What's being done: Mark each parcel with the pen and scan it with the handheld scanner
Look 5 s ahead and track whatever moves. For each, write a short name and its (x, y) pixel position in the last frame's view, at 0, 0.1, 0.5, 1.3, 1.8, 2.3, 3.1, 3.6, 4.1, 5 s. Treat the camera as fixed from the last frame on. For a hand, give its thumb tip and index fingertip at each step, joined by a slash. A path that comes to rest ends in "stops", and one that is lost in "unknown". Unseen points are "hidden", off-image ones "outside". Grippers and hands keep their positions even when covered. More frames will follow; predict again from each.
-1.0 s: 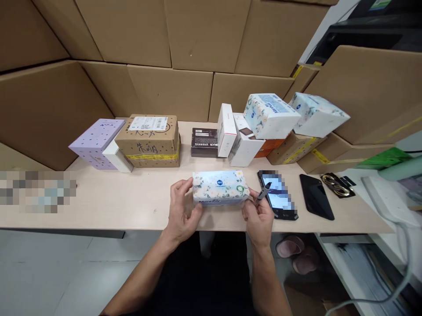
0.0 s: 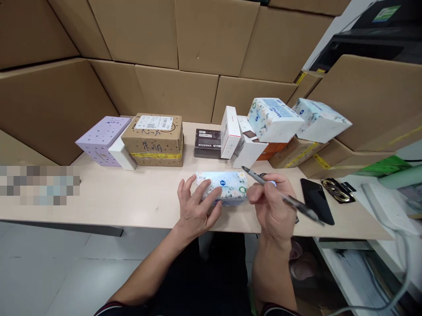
black pen: (282, 195) (275, 189) (250, 176) (248, 174) (248, 175) (247, 175) (291, 195) (246, 207) stops
black handheld scanner: (295, 216) (295, 216) (295, 216) (295, 216) (295, 216) (295, 216) (295, 216) (295, 216) (295, 216) (274, 193)
right hand: (268, 183)/(263, 179) (262, 175)/(252, 174) (229, 173)/(228, 170) (227, 174)/(225, 179) (227, 174)/(225, 180) (227, 174)/(224, 180) (265, 176)/(264, 171) (247, 196)/(240, 180) (246, 192)/(237, 181) (262, 203)/(286, 192)

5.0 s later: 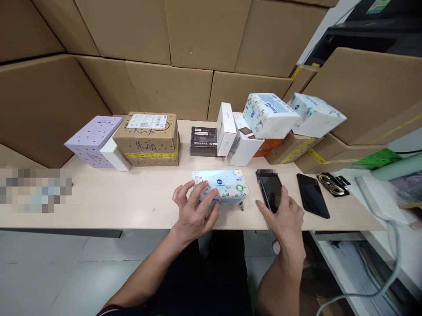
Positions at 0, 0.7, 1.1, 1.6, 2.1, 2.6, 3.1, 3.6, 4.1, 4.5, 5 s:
floral tissue pack: (220, 186) (220, 187) (206, 183) (205, 182) (204, 182) (204, 182) (205, 182) (204, 182) (218, 188) (219, 187) (209, 187)
black handheld scanner: (271, 190) (265, 193) (227, 189) (226, 190) (226, 189) (227, 189) (227, 189) (226, 189) (252, 184) (276, 189) (275, 190)
left hand: (214, 203)/(217, 191) (214, 203)/(215, 190) (212, 203)/(211, 185) (212, 202)/(210, 183) (213, 203)/(212, 182) (212, 202)/(212, 181) (212, 202)/(212, 181) (212, 202)/(211, 181) (213, 202)/(212, 183) (205, 200)/(191, 172) (192, 202)/(191, 179)
right hand: (260, 200)/(283, 188) (251, 205)/(282, 187) (221, 206)/(245, 185) (221, 207)/(244, 186) (221, 207)/(243, 186) (221, 207)/(243, 186) (221, 206)/(245, 186) (220, 207)/(245, 185) (238, 203)/(272, 184) (268, 199)/(290, 186) (266, 196)/(288, 188)

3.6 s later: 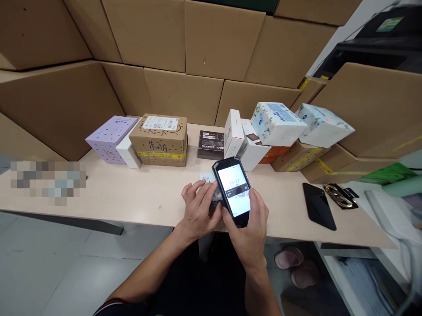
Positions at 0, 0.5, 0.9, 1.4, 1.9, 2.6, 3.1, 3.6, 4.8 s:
floral tissue pack: (212, 183) (225, 189) (225, 189) (216, 188) (213, 127) (218, 131) stops
black handheld scanner: (233, 190) (259, 186) (282, 195) (281, 196) (284, 196) (286, 197) stops
brown carton with yellow tape: (160, 139) (160, 139) (160, 139) (160, 139) (160, 139) (168, 139) (181, 172) (196, 176) (202, 180)
left hand: (218, 202)/(219, 181) (219, 203)/(219, 184) (210, 201)/(200, 172) (198, 201)/(199, 179) (216, 139)/(206, 123) (168, 133)/(157, 128) (151, 199)/(134, 174) (148, 203)/(161, 179) (163, 200)/(161, 187)
right hand: (225, 208)/(251, 188) (243, 205)/(278, 189) (272, 204)/(296, 193) (271, 202)/(293, 195) (278, 204)/(294, 196) (285, 205)/(296, 200) (210, 200)/(218, 176) (221, 214)/(225, 184) (236, 204)/(231, 190)

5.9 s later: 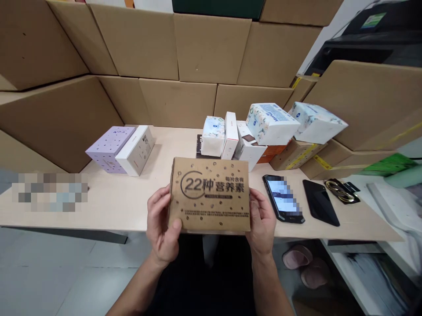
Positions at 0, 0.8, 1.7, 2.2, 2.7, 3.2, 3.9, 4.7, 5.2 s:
black pen: hidden (326, 220) (254, 173) (251, 174) (277, 181) (262, 244) (250, 217) hidden hidden
brown carton with yellow tape: (210, 195) (224, 192) (222, 193) (222, 193) (224, 194) (217, 186) (217, 186) (210, 187) (206, 187)
left hand: (180, 216)/(171, 196) (229, 221)/(229, 205) (239, 222)/(224, 195) (239, 222)/(224, 194) (238, 222)/(222, 193) (227, 210)/(215, 185) (234, 214)/(215, 189) (223, 209)/(217, 182) (214, 205)/(215, 177)
right hand: (249, 200)/(247, 189) (320, 208)/(316, 200) (232, 171)/(233, 181) (231, 172)/(232, 181) (256, 166)/(251, 166) (253, 202)/(244, 187) (270, 203)/(291, 194) (240, 212)/(276, 187) (231, 215)/(265, 189)

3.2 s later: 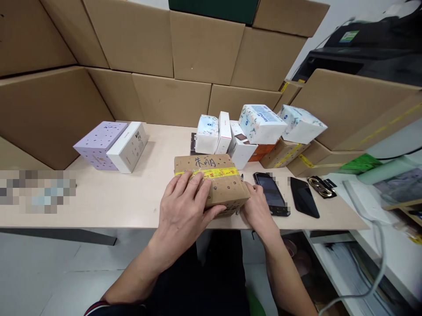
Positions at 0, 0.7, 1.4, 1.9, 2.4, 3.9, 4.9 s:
black pen: (253, 233) (246, 197) stops
black handheld scanner: (271, 193) (266, 191) (234, 184) (218, 190) (218, 191) (227, 187) (237, 174)
brown carton with yellow tape: (211, 183) (211, 183) (205, 183) (201, 183) stops
left hand: (221, 204)/(210, 181) (227, 208)/(210, 184) (217, 202)/(212, 177) (209, 199)/(210, 172) (210, 200)/(213, 175) unknown
right hand: (245, 198)/(236, 184) (260, 199)/(279, 190) (233, 205)/(266, 181) (224, 208)/(256, 183) (224, 207)/(253, 181) (227, 202)/(258, 176) (234, 200)/(269, 176)

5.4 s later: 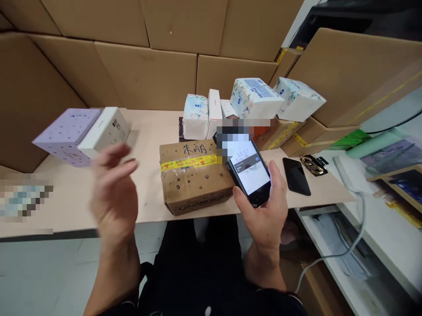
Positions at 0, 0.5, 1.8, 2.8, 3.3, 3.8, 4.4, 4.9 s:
black pen: hidden (238, 180) (238, 180) (238, 180) (238, 180) (238, 175) (254, 182) (253, 183)
black handheld scanner: (245, 164) (272, 175) (267, 173) (268, 173) stops
brown carton with yellow tape: (196, 175) (201, 174) (157, 118) stops
flat white box: (105, 132) (105, 132) (107, 134) (70, 180) (200, 183) (202, 183) stops
right hand: (235, 188)/(274, 161) (264, 184)/(288, 173) (254, 180)/(276, 172) (265, 181)/(281, 173) (249, 186)/(250, 177) (236, 184)/(234, 174) (257, 186)/(253, 174) (245, 170)/(240, 168)

